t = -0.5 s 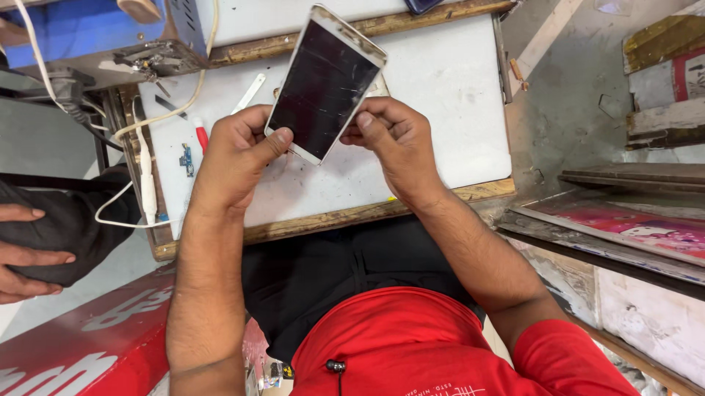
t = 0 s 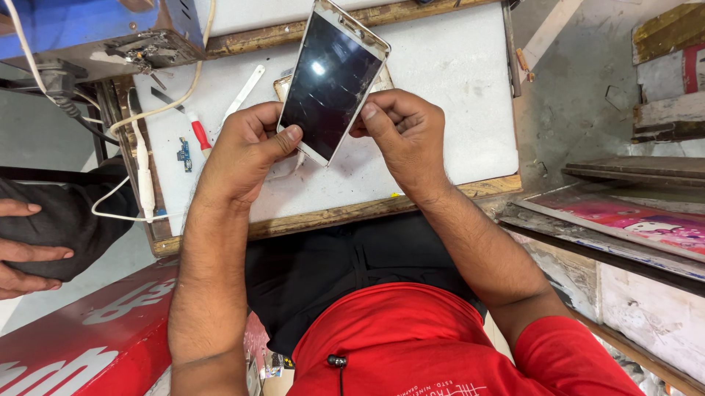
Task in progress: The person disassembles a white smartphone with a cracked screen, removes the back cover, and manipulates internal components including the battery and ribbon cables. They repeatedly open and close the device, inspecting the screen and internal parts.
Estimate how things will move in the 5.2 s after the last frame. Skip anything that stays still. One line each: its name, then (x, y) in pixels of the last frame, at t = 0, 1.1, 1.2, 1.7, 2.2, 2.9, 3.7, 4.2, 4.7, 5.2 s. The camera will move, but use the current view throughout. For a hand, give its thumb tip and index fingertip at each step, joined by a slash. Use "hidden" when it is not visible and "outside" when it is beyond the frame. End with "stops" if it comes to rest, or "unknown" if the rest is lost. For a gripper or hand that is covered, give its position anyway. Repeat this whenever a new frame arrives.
white smartphone with cracked screen: (332, 82) (348, 85) (349, 85) (352, 84) (353, 85) (350, 89) stops
right hand: (367, 107)/(358, 110) (379, 108)/(371, 104) (379, 108)/(372, 104) (381, 108)/(378, 108) (383, 109)/(376, 105) (381, 111)/(371, 106) (382, 111)/(372, 105) (385, 113)/(375, 106) stops

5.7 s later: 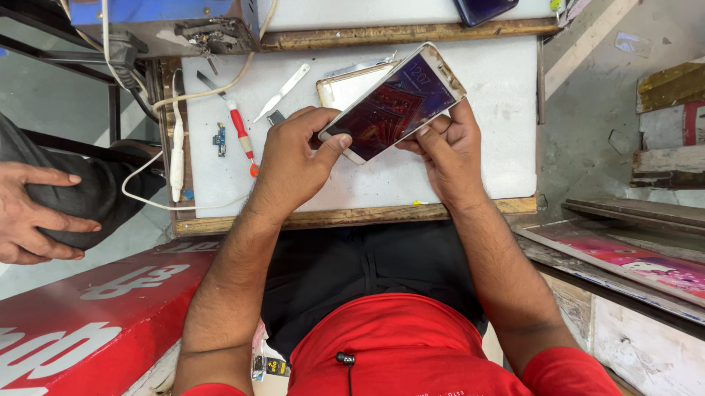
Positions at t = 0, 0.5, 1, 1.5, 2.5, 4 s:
white smartphone with cracked screen: (391, 103) (395, 135) (389, 169) (390, 170) (390, 170) (399, 127)
left hand: (347, 137)/(347, 121) (346, 152)/(355, 136) (356, 195)/(358, 181) (340, 206)/(350, 177) (345, 208)/(347, 185) (337, 159)/(351, 131)
right hand: (423, 122)/(432, 87) (495, 127)/(531, 89) (466, 178)/(447, 164) (391, 215)/(377, 196) (355, 235)/(351, 200) (459, 114)/(440, 87)

